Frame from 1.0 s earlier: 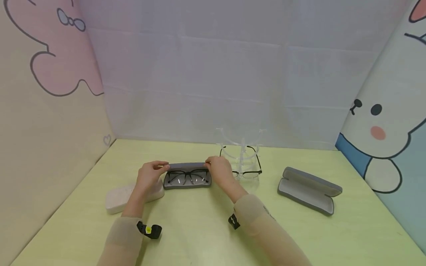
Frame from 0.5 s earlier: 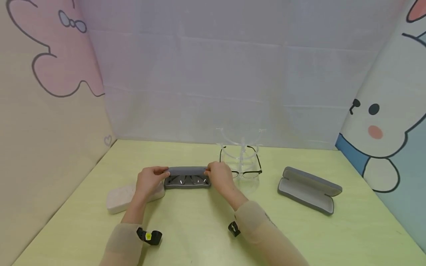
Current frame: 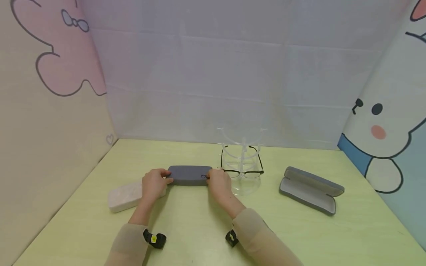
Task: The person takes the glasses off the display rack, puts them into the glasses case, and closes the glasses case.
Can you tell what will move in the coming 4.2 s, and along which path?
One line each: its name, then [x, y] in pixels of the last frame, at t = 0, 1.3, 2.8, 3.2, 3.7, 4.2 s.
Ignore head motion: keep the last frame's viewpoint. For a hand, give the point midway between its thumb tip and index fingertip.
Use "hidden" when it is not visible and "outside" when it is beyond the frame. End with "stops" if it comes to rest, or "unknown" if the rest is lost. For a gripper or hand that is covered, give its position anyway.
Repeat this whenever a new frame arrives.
left hand: [170, 176] [210, 165] [221, 170] stops
right hand: [205, 179] [251, 168] [262, 169] [262, 168] [264, 168] [266, 167]

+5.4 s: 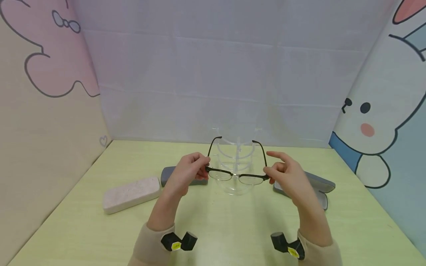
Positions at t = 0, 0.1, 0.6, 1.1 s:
black half-rim glasses: [236, 176] [236, 175] [237, 165] [237, 162]
left hand: [207, 163] [208, 163] [209, 156] [209, 152]

